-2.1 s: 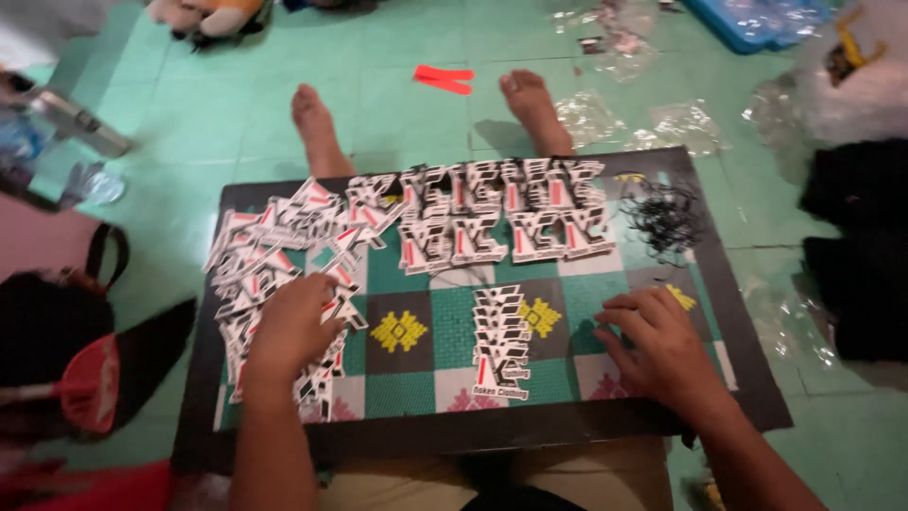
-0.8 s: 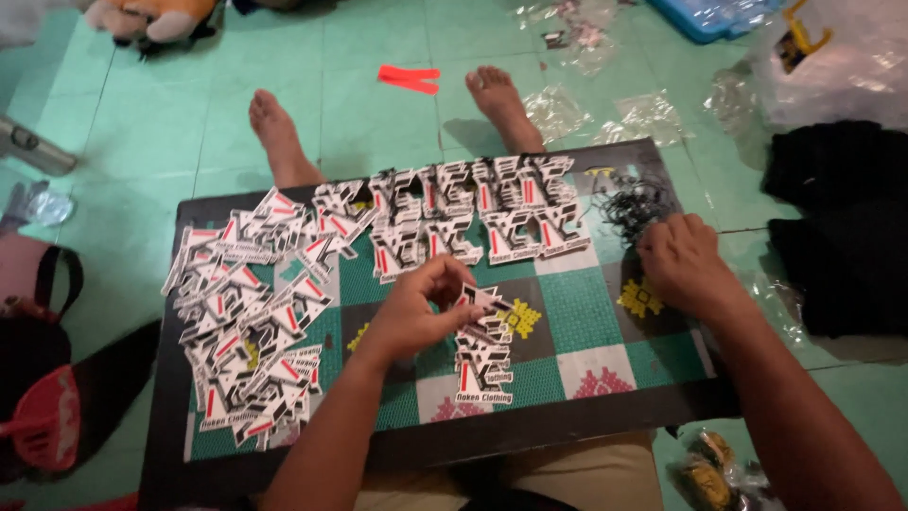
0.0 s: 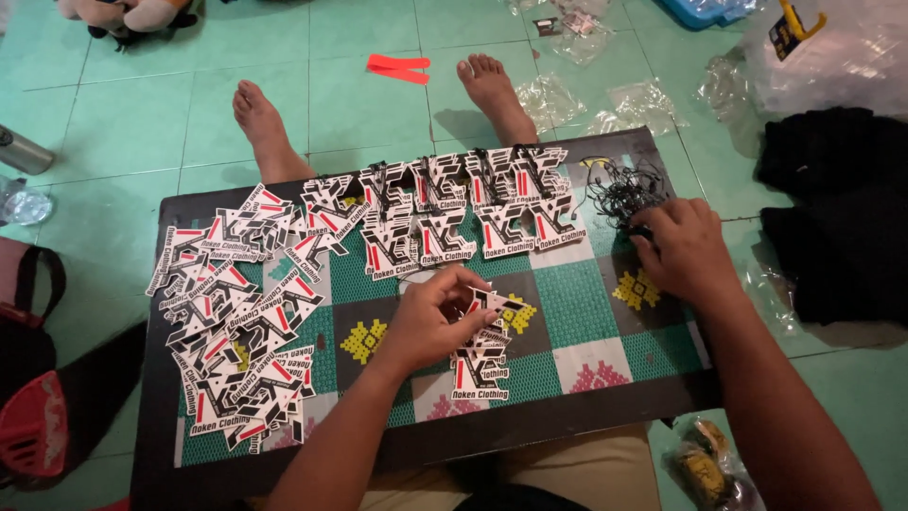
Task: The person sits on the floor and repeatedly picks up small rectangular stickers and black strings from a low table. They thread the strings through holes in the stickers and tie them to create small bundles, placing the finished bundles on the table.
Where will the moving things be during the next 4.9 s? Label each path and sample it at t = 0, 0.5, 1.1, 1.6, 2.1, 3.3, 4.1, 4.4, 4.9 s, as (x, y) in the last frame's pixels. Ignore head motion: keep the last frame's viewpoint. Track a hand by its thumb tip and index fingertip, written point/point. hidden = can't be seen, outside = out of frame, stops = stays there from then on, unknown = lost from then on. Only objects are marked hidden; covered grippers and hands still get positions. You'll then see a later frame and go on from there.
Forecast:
thin black string: hidden (665, 214) (608, 238) (590, 277) (547, 281) (510, 286) (504, 289) (504, 289) (514, 278)
left hand: (494, 315)/(489, 294) (493, 316)/(491, 293) (491, 311)/(488, 290) (488, 307)/(487, 288) (487, 309)/(485, 289) (491, 304)/(487, 284) (495, 307)/(491, 286) (493, 305)/(491, 286) (486, 298)/(486, 283)
right hand: (638, 242)/(638, 221) (680, 199)/(677, 198) (656, 199)/(647, 211) (640, 253)/(634, 239) (553, 308)/(561, 301) (514, 288)/(516, 285) (509, 283)/(510, 281) (511, 288)/(512, 285) (534, 272)/(534, 272)

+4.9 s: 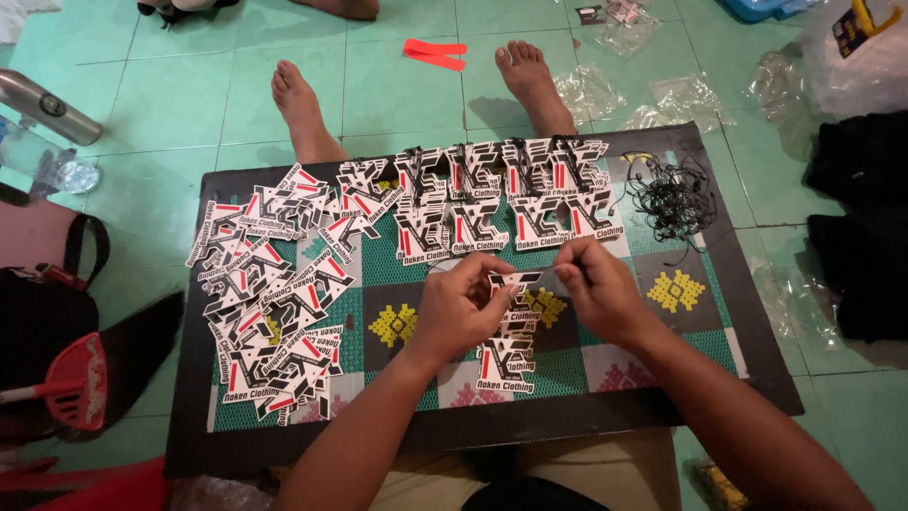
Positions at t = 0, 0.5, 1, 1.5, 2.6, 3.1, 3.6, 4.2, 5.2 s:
Noken Clothing logo sticker: (511, 295) (514, 295) (517, 293) (518, 298) (523, 320) (508, 364) (509, 370) stops
thin black string: (541, 273) (532, 281) (529, 280) (528, 283) (489, 278) (480, 299) (476, 288) (487, 294) (492, 295)
left hand: (513, 291)/(513, 275) (510, 297)/(515, 276) (513, 301)/(524, 275) (518, 304)/(527, 277) (437, 239)/(446, 238) (440, 240)/(442, 241) (453, 242)/(452, 238) (476, 260)/(476, 254) (482, 270)/(480, 255)
right hand: (562, 268)/(562, 268) (541, 283)/(543, 278) (540, 285)/(540, 279) (536, 282)/(542, 275) (534, 301)/(540, 302) (531, 355)/(535, 356) (518, 359)/(523, 333) (536, 352)/(529, 335) (531, 327)/(525, 298)

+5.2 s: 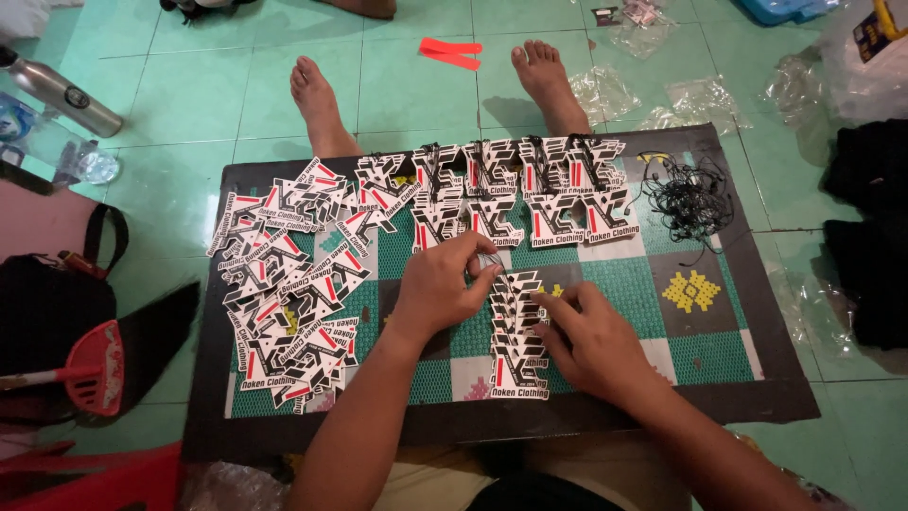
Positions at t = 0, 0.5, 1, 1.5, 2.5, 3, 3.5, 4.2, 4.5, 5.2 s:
Noken Clothing logo sticker: (519, 372) (519, 372) (519, 370) (519, 359) (519, 338) (519, 332) (520, 324) stops
left hand: (493, 268)/(493, 253) (496, 287)/(494, 278) (494, 287)/(512, 280) (499, 284)/(499, 281) (504, 286)/(504, 286) (490, 285)/(500, 271) (491, 286)/(490, 285) (494, 287)/(492, 290) (493, 291)/(491, 295) (491, 284)/(492, 281)
right hand: (541, 326)/(536, 298) (533, 389)/(540, 326) (523, 401)/(519, 384) (530, 385)/(528, 375) (532, 357)/(514, 337) (555, 358)/(502, 340) (535, 356)/(497, 333) (553, 350)/(512, 320) (535, 349)/(515, 315) (551, 358)/(511, 332)

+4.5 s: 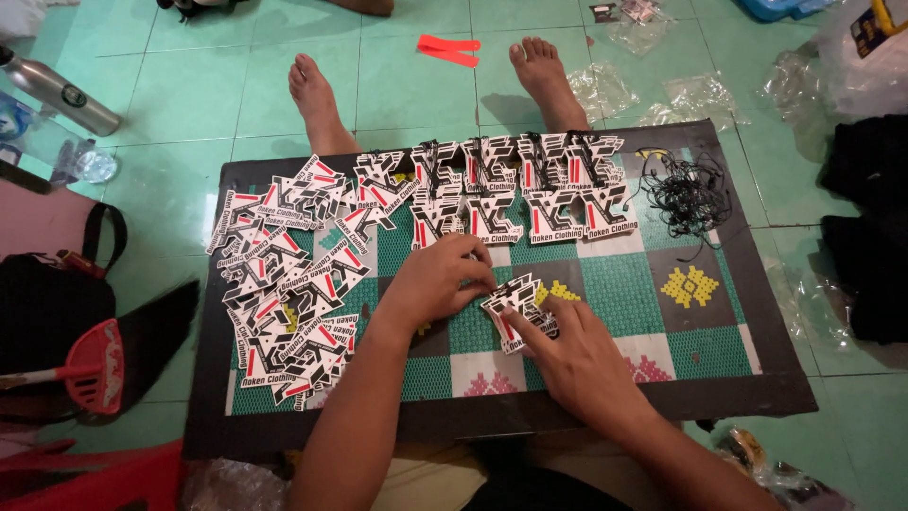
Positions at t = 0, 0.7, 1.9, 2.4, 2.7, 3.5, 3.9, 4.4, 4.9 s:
stack of strung logo stickers: (518, 312) (521, 315) (524, 324) stops
left hand: (490, 287)/(488, 291) (488, 280)/(489, 277) (494, 277)/(489, 273) (504, 313)/(506, 299) (502, 310)/(497, 301) (490, 302)/(480, 296) (494, 317)/(499, 297) (493, 304)/(490, 297) (475, 293)/(475, 282)
right hand: (531, 345)/(511, 311) (548, 354)/(508, 328) (540, 357)/(514, 346) (546, 364)/(518, 355) (544, 368)/(515, 356) (544, 361)/(514, 360) (543, 359)/(519, 359) (543, 364)/(514, 355) (548, 367)/(517, 360)

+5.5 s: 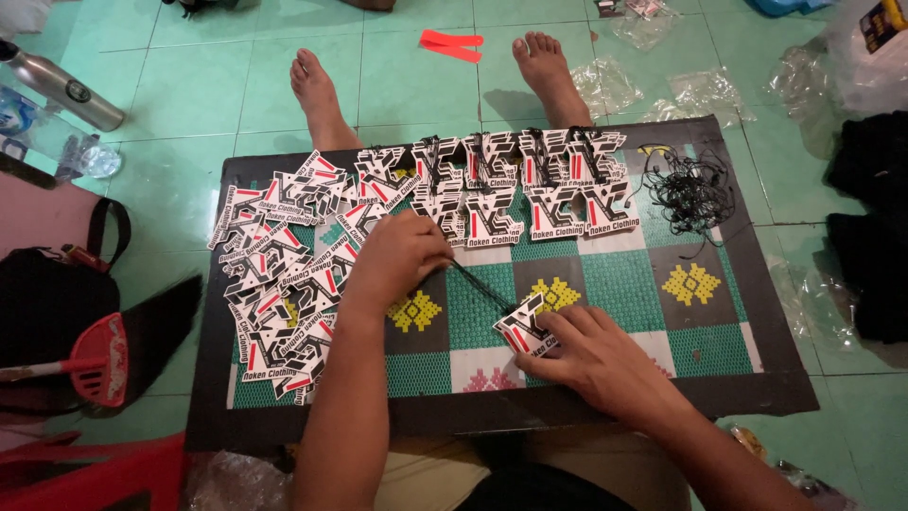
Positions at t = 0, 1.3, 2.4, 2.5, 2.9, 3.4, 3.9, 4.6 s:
Noken Clothing logo sticker: hidden hidden hidden (291, 295) (386, 280) (517, 272) (507, 264) (502, 262)
thin black string: hidden hidden hidden hidden hidden (692, 242) (705, 190) (543, 258)
left hand: (450, 265)/(452, 256) (475, 283)/(478, 268) (295, 316)/(279, 269) (302, 303)/(288, 293) (375, 293)/(376, 284) (514, 298)/(523, 250) (502, 289)/(497, 245) (498, 261)/(500, 238)
right hand: (548, 366)/(521, 358) (546, 360)/(506, 353) (569, 349)/(551, 309) (604, 331)/(594, 294) (727, 265)/(722, 253) (685, 268)/(699, 261) (734, 179)/(737, 171) (553, 266)/(559, 253)

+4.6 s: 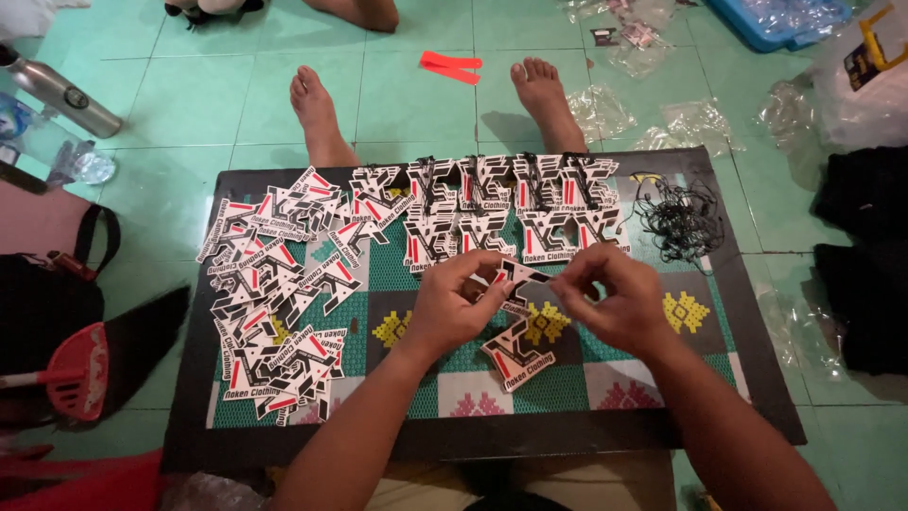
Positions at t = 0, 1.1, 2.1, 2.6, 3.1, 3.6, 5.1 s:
Noken Clothing logo sticker: (511, 285) (528, 293) (529, 307) (539, 324) (546, 363) (548, 369) (528, 380)
thin black string: (550, 282) (535, 287) (502, 278) (489, 274) (488, 301) (489, 306) (465, 319)
left hand: (507, 283)/(509, 262) (531, 300)/(536, 279) (458, 242)/(471, 248) (415, 228)/(422, 231) (446, 264)/(441, 266) (451, 267)/(447, 269) (301, 305)/(279, 251)
right hand: (560, 290)/(567, 278) (547, 287)/(546, 266) (554, 300)/(555, 298) (565, 300)/(557, 300) (545, 351)/(544, 351) (542, 350)/(545, 344) (552, 312)/(545, 298)

